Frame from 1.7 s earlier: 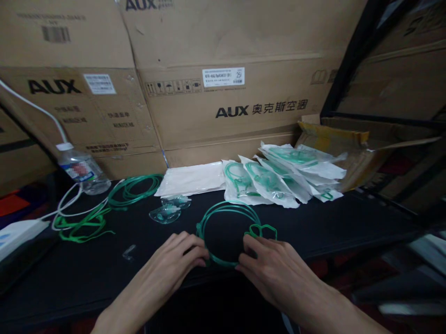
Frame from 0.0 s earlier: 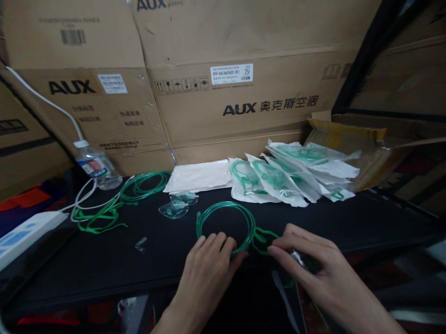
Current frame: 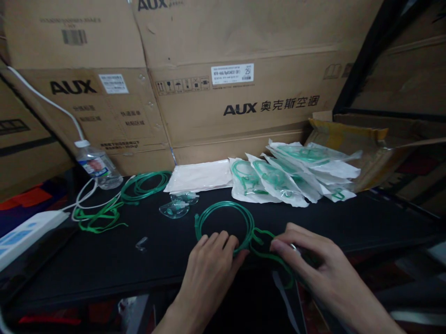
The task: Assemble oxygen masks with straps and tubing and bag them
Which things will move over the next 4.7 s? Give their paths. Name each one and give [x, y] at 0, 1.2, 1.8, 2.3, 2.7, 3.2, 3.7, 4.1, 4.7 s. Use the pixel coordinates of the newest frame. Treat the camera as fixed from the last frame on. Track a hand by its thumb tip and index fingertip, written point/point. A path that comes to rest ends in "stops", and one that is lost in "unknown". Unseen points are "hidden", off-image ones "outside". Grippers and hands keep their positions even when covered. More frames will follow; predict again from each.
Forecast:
coiled green oxygen tubing: [224, 229] [219, 224] [222, 223] [216, 238] [220, 247] [219, 249] [220, 249] stops
oxygen mask with green strap: [291, 252] [297, 236] [291, 233] [286, 228] [257, 211] [245, 208] [241, 208] [237, 210] [232, 210]
left hand: [240, 251]/[235, 251] [187, 238]/[188, 237] [200, 206]/[200, 206] [212, 211]/[217, 205] [215, 214]/[223, 210] [217, 216]/[223, 213] [217, 213]/[223, 214] [220, 216]/[223, 214] [220, 217]/[226, 215]
right hand: [271, 242]/[275, 260] [299, 220]/[281, 214] [299, 227]/[277, 212] [294, 224]/[276, 208] [251, 220]/[255, 204] [233, 217]/[240, 203] [234, 215]/[231, 202] [234, 216]/[228, 208] [232, 215]/[227, 216]

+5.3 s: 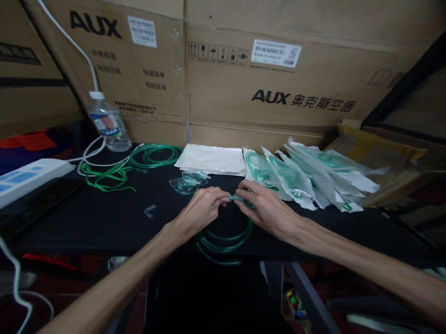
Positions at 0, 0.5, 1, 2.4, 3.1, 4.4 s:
coiled green oxygen tubing: [225, 234] [225, 234] [224, 234] [220, 207] [222, 210] [218, 189]
left hand: [223, 199]/[232, 203] [223, 199]/[232, 205] [221, 199]/[229, 205] [227, 229]/[224, 229] [221, 236]/[225, 237] [235, 204]/[235, 203]
right hand: [238, 202]/[233, 202] [235, 200]/[232, 203] [239, 203]/[229, 199] [250, 221]/[231, 212] [275, 217]/[267, 208] [228, 210]/[230, 197]

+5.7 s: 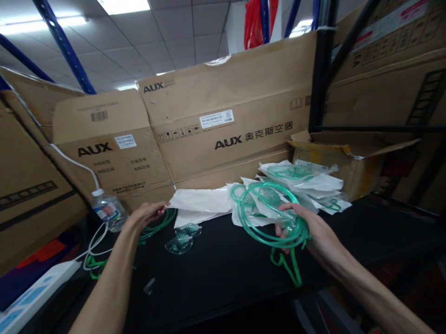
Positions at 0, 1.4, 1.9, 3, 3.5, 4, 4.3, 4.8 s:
coiled green oxygen tubing: [270, 215] [314, 244] [320, 245] [311, 278] [295, 325] [267, 309] [263, 285] [274, 295]
oxygen mask with green strap: [291, 229] [344, 261] [348, 262] [339, 283] [320, 317] [290, 305] [278, 289] [281, 283]
white and clear packaging bag: [201, 200] [248, 292] [245, 279] [228, 237] [226, 236] [228, 234] [230, 230] [240, 234]
left hand: [168, 196]/[167, 197] outside/[243, 323] outside/[250, 296] [231, 296]/[243, 279] [225, 286]/[236, 275] [231, 266]/[236, 265] [247, 269]/[251, 266] [261, 273]/[265, 271]
right hand: [289, 204]/[279, 210] [337, 227]/[323, 234] [341, 228]/[327, 235] [324, 243]/[311, 256] [298, 268]/[291, 296] [276, 263]/[271, 281] [269, 255]/[262, 257] [275, 262]/[270, 246]

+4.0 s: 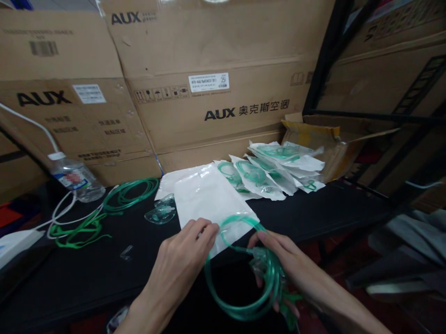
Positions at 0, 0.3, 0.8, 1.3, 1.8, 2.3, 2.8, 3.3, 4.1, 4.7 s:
coiled green oxygen tubing: [242, 267] [241, 249] [249, 256] [251, 247] [247, 227] [235, 205] [233, 194] [211, 177] [221, 167] [214, 174]
oxygen mask with green strap: [263, 263] [254, 251] [257, 246] [253, 243] [252, 231] [245, 213] [238, 205] hidden hidden hidden
white and clear packaging bag: [211, 206] [213, 202] [223, 206] [228, 200] [236, 188] [223, 187] [226, 181] [214, 175] [223, 169] [216, 175]
left hand: [212, 233]/[217, 233] [227, 235]/[231, 233] [241, 238]/[244, 237] [244, 225]/[244, 225] [240, 225]/[240, 226] [243, 225]/[246, 222] [238, 213]/[243, 212] [226, 189]/[229, 190] [218, 155]/[219, 157] [215, 156]/[216, 157]
right hand: [255, 231]/[247, 246] [249, 224]/[242, 226] [254, 229]/[250, 217] [257, 241]/[250, 227] [250, 223]/[243, 219] [242, 212]/[237, 208] [238, 214]/[234, 206] [225, 190]/[211, 187] [203, 185]/[202, 174] [215, 185]/[209, 188]

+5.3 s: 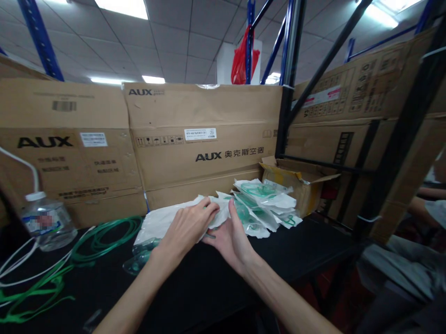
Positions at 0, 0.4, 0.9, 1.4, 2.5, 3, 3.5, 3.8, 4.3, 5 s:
coiled green oxygen tubing: [215, 196] [221, 185] [257, 188] [259, 188] [259, 188] [254, 193] stops
oxygen mask with green strap: hidden [230, 188] [266, 186] [269, 185] [269, 186] [264, 190] [264, 190] hidden hidden hidden
white and clear packaging bag: [219, 212] [227, 186] [260, 187] [262, 187] [262, 187] [256, 191] stops
clear green mask without strap: [137, 264] [137, 264] [137, 264] [137, 264] [137, 264] [137, 264] [137, 264] [137, 264] [131, 271] [120, 293]
left hand: [213, 212]/[215, 213] [237, 220]/[240, 215] [233, 207]/[235, 214] [250, 197]/[245, 193] [249, 197]/[243, 193] [221, 241]/[218, 237] [215, 246]/[213, 234] [215, 272]/[208, 250] outside/[106, 319] outside/[104, 316]
right hand: [228, 200]/[206, 203] [240, 184]/[235, 184] [294, 194]/[281, 195] [264, 201]/[259, 200] [266, 204]/[269, 201] [263, 241]/[268, 242] [247, 226]/[249, 231] [257, 251]/[251, 245] [132, 271]/[137, 250] [124, 299]/[120, 284]

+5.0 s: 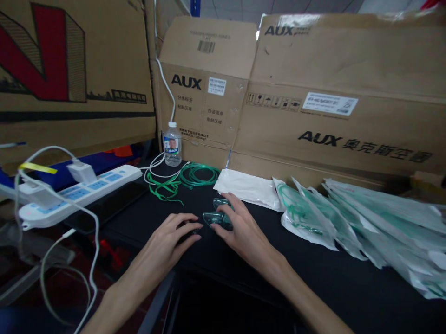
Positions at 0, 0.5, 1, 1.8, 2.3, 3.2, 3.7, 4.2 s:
clear green mask without strap: [217, 220] [275, 258] [272, 261] [281, 266] [286, 266] [280, 262] [276, 269] [277, 266]
small metal nose clip: hidden [198, 228] [220, 238] [264, 258] [261, 258] [262, 255] [261, 260] [259, 258]
left hand: [198, 234]/[203, 227] [206, 229]/[206, 224] unknown
right hand: [216, 225]/[215, 212] [268, 259]/[266, 247] [270, 270]/[269, 253] [272, 278]/[271, 265] [278, 277]/[272, 260] [283, 268]/[271, 246] [281, 284]/[271, 257] [282, 275]/[272, 247]

